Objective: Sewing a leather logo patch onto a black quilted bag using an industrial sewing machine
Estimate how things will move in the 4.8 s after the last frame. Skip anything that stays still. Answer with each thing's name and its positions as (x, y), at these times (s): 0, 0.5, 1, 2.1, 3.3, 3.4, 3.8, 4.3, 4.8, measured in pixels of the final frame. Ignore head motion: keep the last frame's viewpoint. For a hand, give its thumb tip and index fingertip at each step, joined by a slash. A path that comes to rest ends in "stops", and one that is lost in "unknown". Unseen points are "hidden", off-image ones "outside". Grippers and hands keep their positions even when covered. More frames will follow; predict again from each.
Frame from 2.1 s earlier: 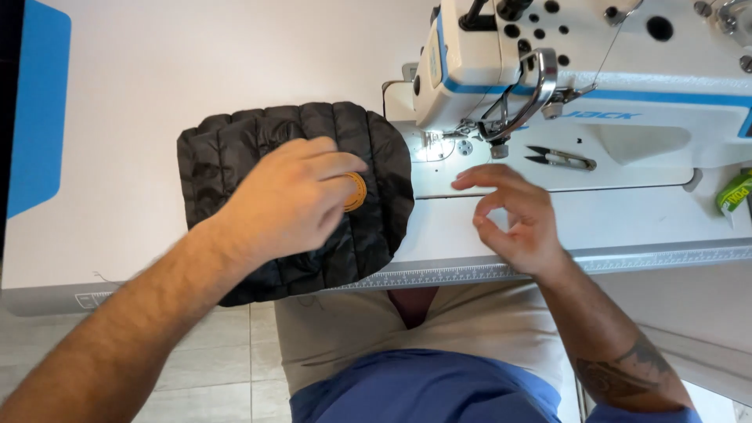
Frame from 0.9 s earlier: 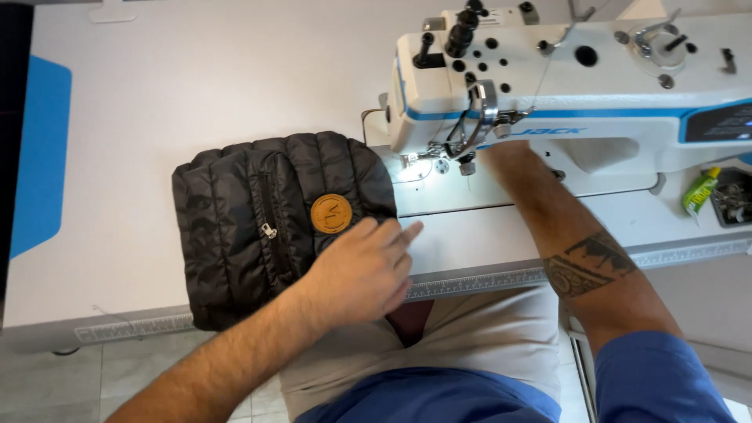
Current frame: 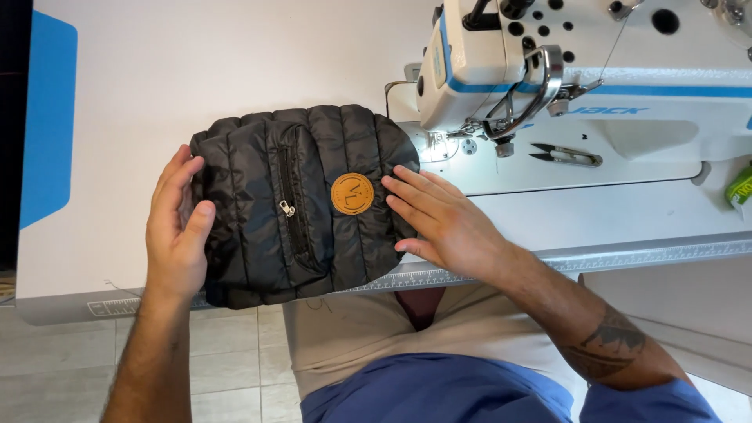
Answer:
black quilted bag panel with leather logo patch: (302, 206) (326, 190) (333, 187) (333, 195) (334, 201) (333, 201) (332, 202) (360, 206) (369, 179)
left hand: (205, 202)/(199, 162) (244, 189)/(233, 149) (265, 178)/(246, 138) (421, 124)/(402, 109) (406, 135)/(409, 121) (410, 140)/(406, 122) (418, 126)/(401, 114) (401, 113)/(398, 101) (410, 53)/(411, 60)
right hand: (394, 249)/(386, 199) (410, 231)/(406, 177) (422, 219)/(420, 171) (433, 198)/(423, 191) (429, 198)/(415, 172) (429, 192)/(415, 173) (433, 186)/(426, 180) (460, 163)/(448, 170) (477, 162)/(470, 158)

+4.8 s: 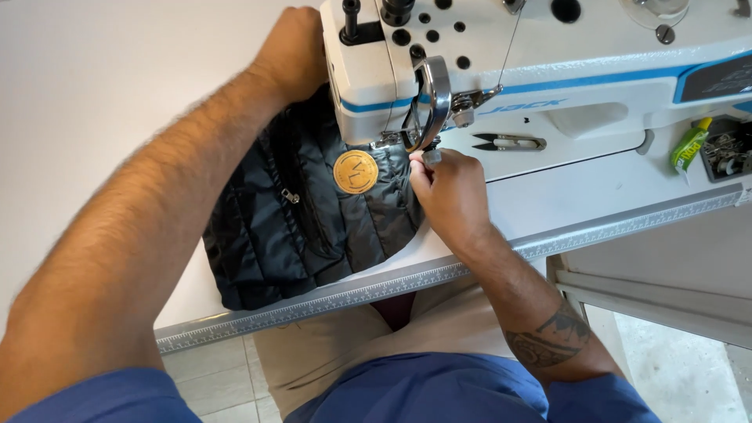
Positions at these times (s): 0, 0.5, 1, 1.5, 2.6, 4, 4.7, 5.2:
black quilted bag panel with leather logo patch: (307, 195) (315, 193) (345, 195) (343, 193) (342, 172) (342, 171) (349, 160) (350, 156)
left hand: (335, 52)/(337, 59) (295, 123)/(299, 104) (264, 186)/(257, 156) (224, 200)/(199, 155) (355, 254)/(357, 185) (364, 253)/(361, 185) (368, 239)/(368, 174) (371, 235)/(373, 168)
right hand: (419, 162)/(412, 158) (432, 161)/(443, 185) (466, 178)/(464, 166) (398, 204)/(388, 184) (400, 189)/(384, 168) (400, 188)/(384, 166) (405, 179)/(394, 149) (407, 174)/(400, 149)

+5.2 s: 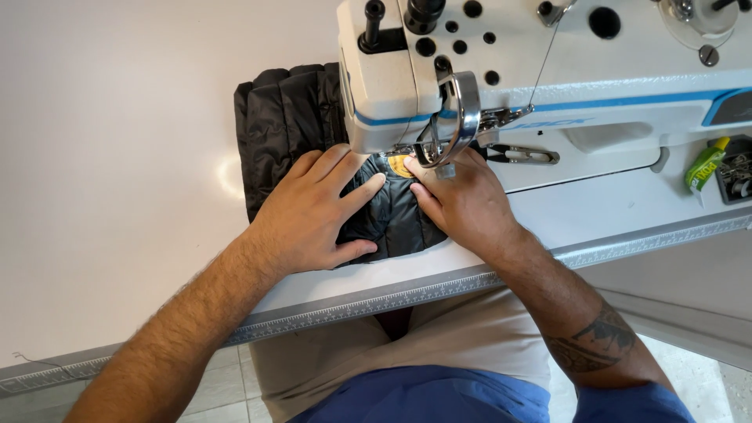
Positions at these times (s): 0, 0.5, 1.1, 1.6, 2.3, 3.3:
left hand: (376, 250)/(381, 180) (376, 247)/(386, 177) (379, 246)/(386, 179) (379, 247)/(380, 180) (372, 212)/(379, 214) (392, 208)/(367, 218)
right hand: (415, 186)/(409, 160) (416, 185)/(410, 159) (414, 183)/(427, 184) (403, 209)/(397, 200) (401, 210)/(393, 198) (397, 212)/(392, 205)

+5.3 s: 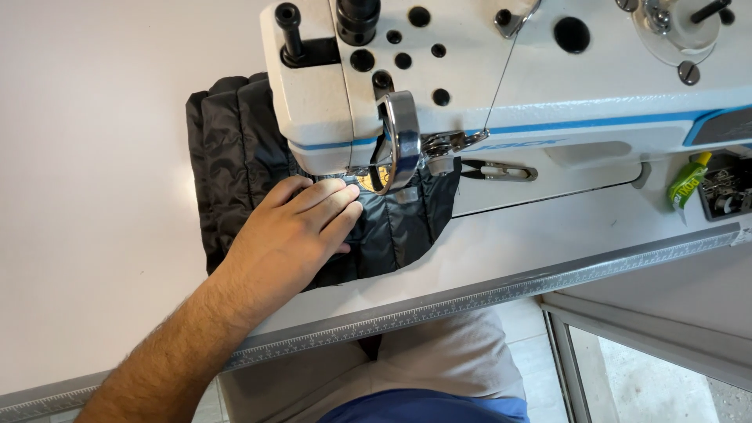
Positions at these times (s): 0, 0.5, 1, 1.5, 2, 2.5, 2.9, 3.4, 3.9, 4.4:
left hand: (350, 239)/(355, 204) (347, 241)/(355, 208) (348, 247)/(355, 213) (358, 253)/(353, 228) (355, 253)/(353, 230) (359, 232)/(350, 227) (358, 225)/(348, 229) (348, 226)/(345, 231) (345, 220)/(341, 230) (343, 216)/(339, 224)

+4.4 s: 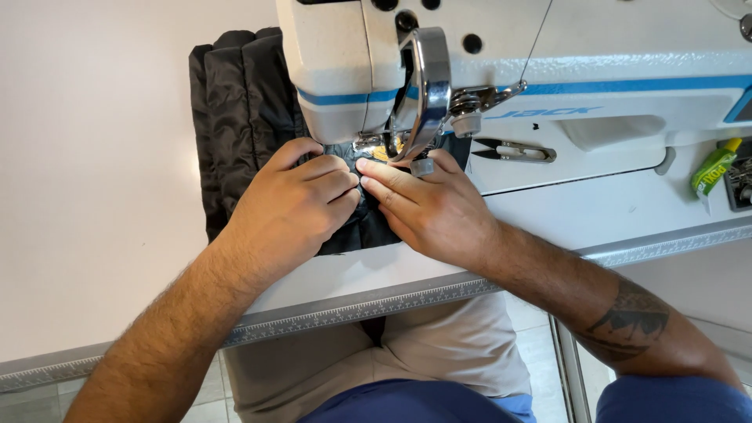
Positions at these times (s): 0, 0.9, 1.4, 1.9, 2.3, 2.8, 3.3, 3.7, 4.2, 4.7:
black quilted bag panel with leather logo patch: (328, 143) (323, 133) (319, 123) (321, 114) stops
left hand: (350, 186)/(346, 194) (356, 179)/(352, 181) (348, 167)/(343, 174) (352, 191)/(348, 163) (344, 165)/(347, 165) (344, 155)/(339, 158) (319, 168)/(324, 153) (354, 158)/(343, 169) (354, 159)/(346, 163) (348, 156)/(342, 164)
right hand: (381, 196)/(364, 178) (378, 202)/(365, 192) (383, 200)/(365, 183) (391, 189)/(381, 173) (383, 196)/(377, 193) (373, 210)/(366, 199) (373, 213)/(362, 197) (374, 217)/(366, 202) (377, 210)/(366, 191) (377, 208)/(367, 188)

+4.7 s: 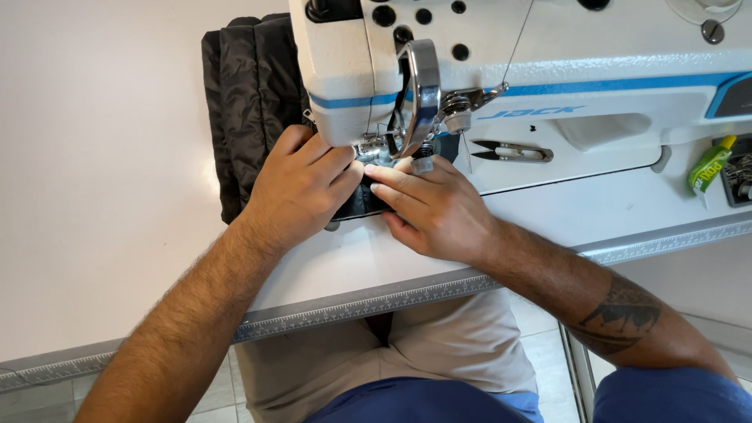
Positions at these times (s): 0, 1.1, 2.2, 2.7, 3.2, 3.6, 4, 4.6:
black quilted bag panel with leather logo patch: (328, 119) (324, 118) (321, 112) (319, 111) (318, 108) (317, 104) (316, 102) (315, 95)
left hand: (355, 159)/(350, 167) (356, 164)/(352, 168) (348, 158)/(355, 156) (344, 166)/(359, 157) (348, 163)/(357, 155) (349, 161)/(355, 153) (347, 160)/(352, 150) (344, 159)/(348, 149)
right hand: (382, 208)/(373, 188) (381, 212)/(371, 188) (386, 203)/(379, 181) (384, 197)/(380, 177) (385, 195)/(380, 172) (384, 195)/(379, 169) (383, 195)/(378, 167) (389, 190)/(382, 168)

